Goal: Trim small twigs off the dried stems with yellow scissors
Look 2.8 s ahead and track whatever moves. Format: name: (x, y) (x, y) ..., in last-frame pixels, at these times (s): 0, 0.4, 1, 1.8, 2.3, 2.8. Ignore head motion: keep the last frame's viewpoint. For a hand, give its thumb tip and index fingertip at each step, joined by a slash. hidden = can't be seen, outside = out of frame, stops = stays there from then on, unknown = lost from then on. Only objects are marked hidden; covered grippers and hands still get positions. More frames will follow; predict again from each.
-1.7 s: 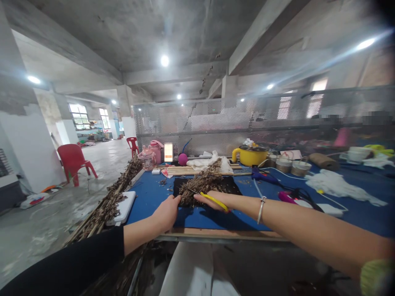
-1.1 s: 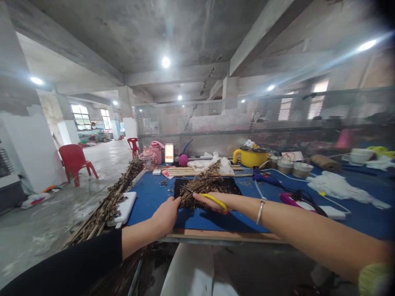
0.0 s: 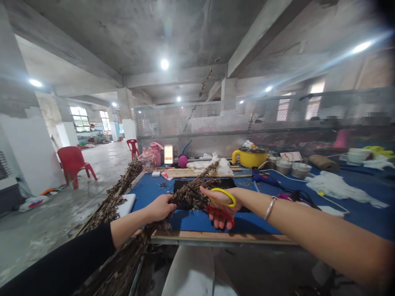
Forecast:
yellow and red handled scissors: (217, 201) (209, 199) (208, 198) (208, 200) (210, 202) (211, 203)
bundle of long dried stems: (147, 232) (145, 233) (145, 237) (144, 238) (144, 237) (131, 234)
left hand: (175, 207)/(175, 209) (178, 206)/(176, 208) (178, 208)/(177, 211) (177, 210)/(176, 212) (177, 210)/(177, 211) (167, 197)/(166, 198)
right hand: (202, 186)/(212, 216) (195, 185)/(206, 209) (194, 186)/(204, 211) (191, 190)/(204, 210) unknown

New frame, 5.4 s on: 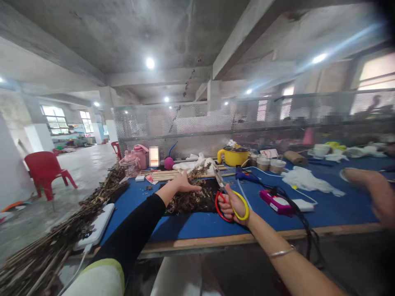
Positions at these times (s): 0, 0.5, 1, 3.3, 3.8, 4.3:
yellow and red handled scissors: (227, 198) (229, 196) (227, 192) (215, 196) (226, 197) (236, 206)
right hand: (225, 184)/(224, 200) (227, 185)/(225, 200) (212, 179)/(219, 200) (200, 195)/(213, 201) (210, 191)/(222, 202) (219, 205)/(236, 212)

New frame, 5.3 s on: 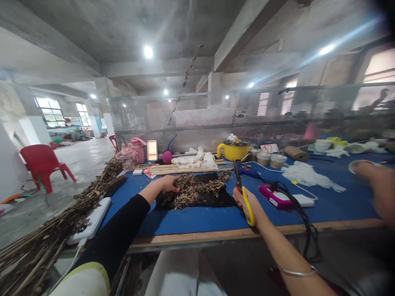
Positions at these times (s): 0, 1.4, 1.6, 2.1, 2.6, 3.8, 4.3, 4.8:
yellow and red handled scissors: (244, 196) (240, 198) (238, 198) (232, 202) (227, 201) stops
bunch of short dried twigs: (190, 190) (184, 191) (184, 191) (181, 192) (181, 192) (182, 188) (172, 192) (172, 191)
left hand: (178, 193)/(180, 177) (171, 185)/(174, 175) (171, 191)/(173, 177) (159, 186)/(157, 187) (152, 187)/(151, 189) (191, 196)/(190, 202) (213, 208)/(207, 192) (212, 198)/(207, 189)
right hand: (233, 190)/(236, 195) (229, 194)/(232, 197) (226, 195)/(230, 196) (223, 201)/(227, 197) (222, 205)/(223, 196) (221, 203)/(223, 196) (224, 203)/(223, 194) (224, 202)/(223, 194)

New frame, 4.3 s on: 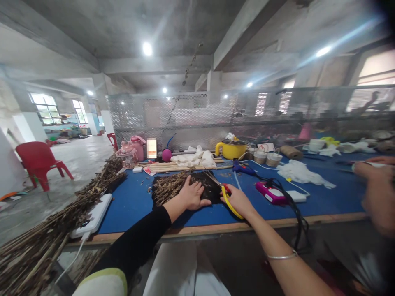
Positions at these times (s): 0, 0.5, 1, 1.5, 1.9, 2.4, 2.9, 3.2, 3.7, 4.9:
left hand: (212, 202)/(206, 188) (211, 193)/(206, 185) (215, 190)/(207, 183) (213, 188)/(204, 178) (176, 173)/(177, 168) (143, 175)/(142, 172) (144, 183)/(141, 185) (138, 180)/(140, 179) (146, 177)/(146, 177) (191, 200)/(188, 172)

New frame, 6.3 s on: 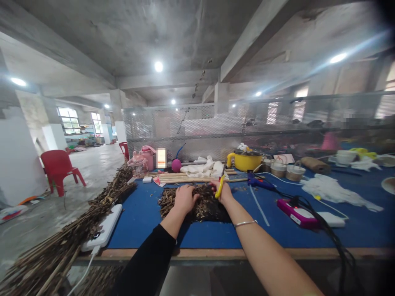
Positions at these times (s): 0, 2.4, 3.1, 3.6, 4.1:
yellow and red handled scissors: (220, 186) (214, 183) (238, 177) (236, 177) (251, 169)
left hand: (199, 195)/(195, 190) (185, 198)/(186, 193) (185, 198)/(184, 196) (187, 195)/(187, 186) (187, 196)/(188, 190)
right hand: (209, 176)/(210, 182) (203, 180)/(207, 178) (226, 173)/(231, 175) (221, 175)/(225, 176) (233, 164)/(242, 166)

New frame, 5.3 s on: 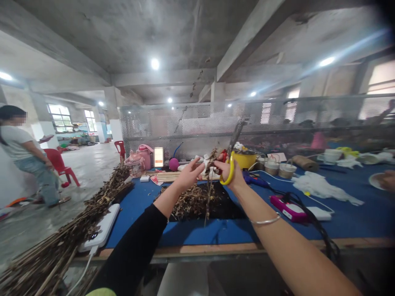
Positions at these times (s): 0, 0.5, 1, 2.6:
yellow and red handled scissors: (230, 160) (232, 165) (235, 169) (230, 198)
bunch of short dried twigs: (190, 202) (190, 202) (190, 202) (173, 199)
single thin dried stem: (209, 183) (218, 185) (229, 193) (229, 225)
left hand: (204, 167)/(202, 159) (197, 160)/(199, 160) unknown

